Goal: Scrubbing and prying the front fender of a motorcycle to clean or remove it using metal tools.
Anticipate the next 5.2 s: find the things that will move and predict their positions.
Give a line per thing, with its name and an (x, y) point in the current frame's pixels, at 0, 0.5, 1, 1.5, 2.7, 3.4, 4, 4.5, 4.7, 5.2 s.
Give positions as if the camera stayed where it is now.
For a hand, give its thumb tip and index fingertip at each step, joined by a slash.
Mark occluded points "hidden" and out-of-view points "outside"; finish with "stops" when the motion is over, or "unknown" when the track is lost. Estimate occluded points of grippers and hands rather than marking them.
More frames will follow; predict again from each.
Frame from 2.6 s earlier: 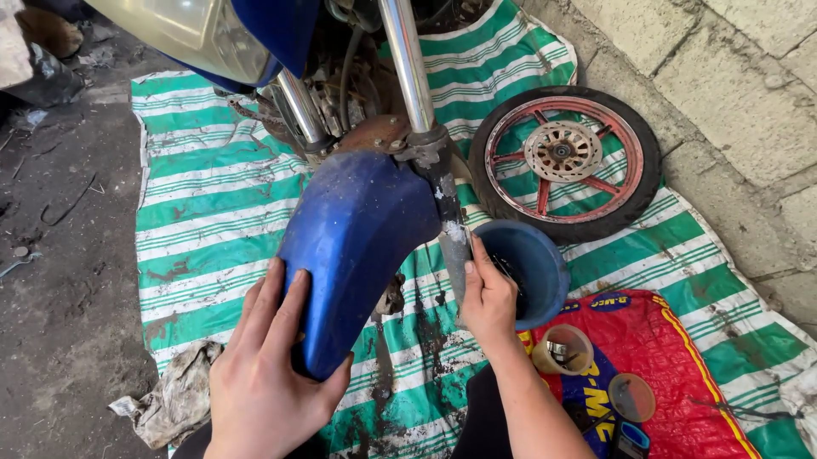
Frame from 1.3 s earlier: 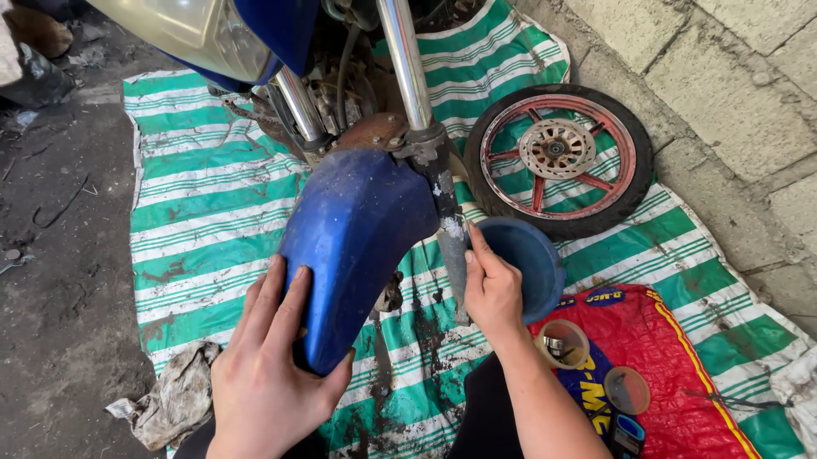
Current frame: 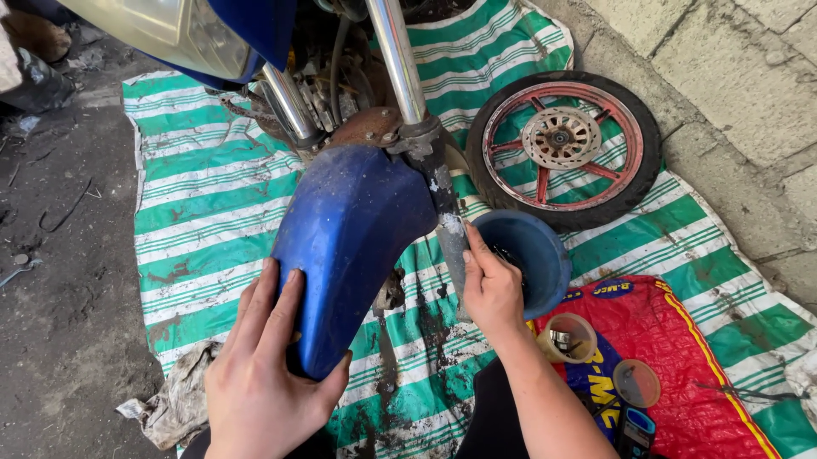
metal scraper with yellow handle: (466, 235) (470, 236) (467, 226) (464, 213) (471, 247) (459, 236) (461, 241) (457, 226) (455, 245) (454, 252)
left hand: (337, 357)/(296, 276) (339, 355)/(298, 274) (340, 351)/(300, 273) (342, 353)/(301, 271) (337, 352)/(295, 265) (329, 347)/(288, 259) (324, 347)/(281, 260) (322, 346)/(280, 258) stops
right hand: (467, 257)/(464, 226) (471, 260)/(472, 232) (471, 250)/(472, 222) (470, 240)/(468, 207) (479, 269)/(473, 240) (469, 261)/(462, 232) (475, 263)/(465, 234) (471, 247)/(460, 221) (468, 266)/(460, 238) (466, 278)/(457, 248)

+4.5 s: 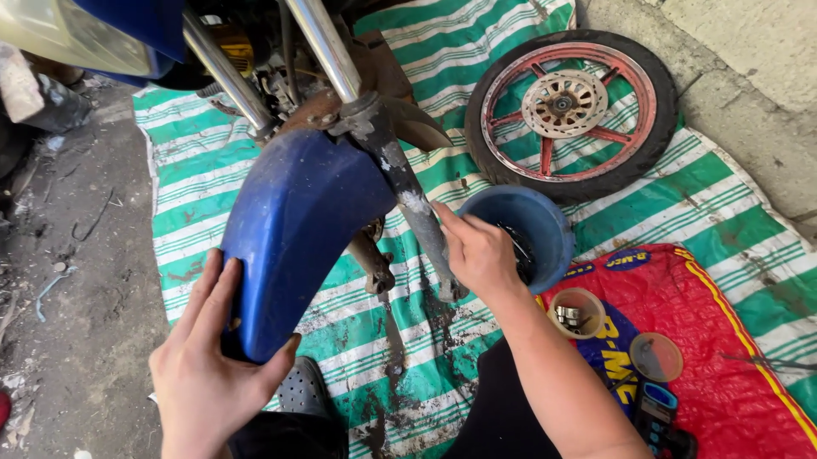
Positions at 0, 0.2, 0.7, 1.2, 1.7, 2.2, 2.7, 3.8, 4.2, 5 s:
metal scraper with yellow handle: (435, 209) (436, 228) (436, 236) (435, 234) (441, 238) (445, 252) (445, 243) (447, 256) (448, 250) (469, 280)
left hand: (288, 345)/(231, 262) (285, 342)/(228, 262) (284, 343)/(229, 259) (285, 344)/(232, 260) (285, 347)/(232, 261) (287, 350)/(233, 265) (285, 351)/(231, 266) (284, 347)/(229, 263) (282, 348)/(227, 263) (417, 329)/(398, 298)
right hand: (452, 229)/(437, 203) (453, 249)/(440, 221) (452, 262)/(437, 232) (452, 262)/(441, 231) (455, 264)/(446, 233) (458, 279)/(450, 247) (458, 269)/(451, 240) (461, 284)/(453, 257) (460, 275)/(452, 245) (474, 289)/(465, 274)

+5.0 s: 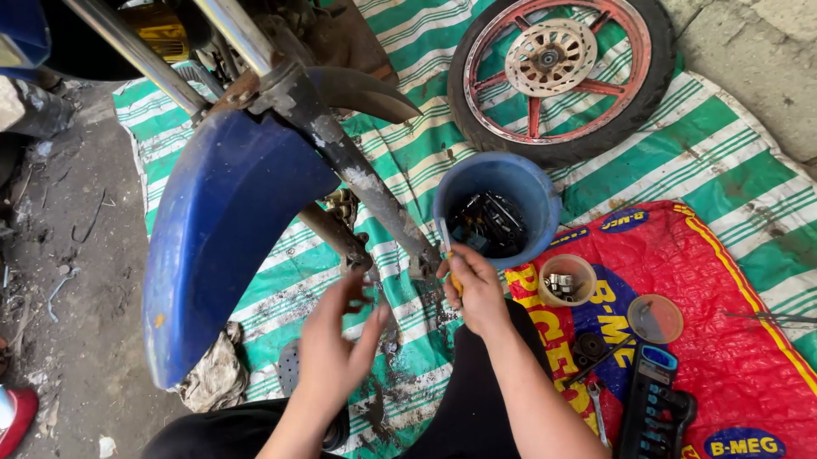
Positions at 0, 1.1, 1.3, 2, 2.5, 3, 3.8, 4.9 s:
metal scraper with yellow handle: (448, 252) (412, 243) (411, 241) (411, 243) hidden hidden hidden hidden
left hand: (379, 310)/(359, 280) (425, 220)/(396, 220) (425, 217)/(397, 219) (421, 215)/(395, 216) (417, 212)/(397, 212) (422, 207)/(406, 215) (418, 210)/(398, 212) (424, 203)/(407, 212)
right hand: (453, 261)/(444, 246) (421, 255)/(414, 231) (422, 254)/(414, 232) (419, 258)/(409, 238) (421, 257)/(415, 235) (418, 249)/(414, 229) (421, 254)/(417, 228) (423, 246)/(417, 221)

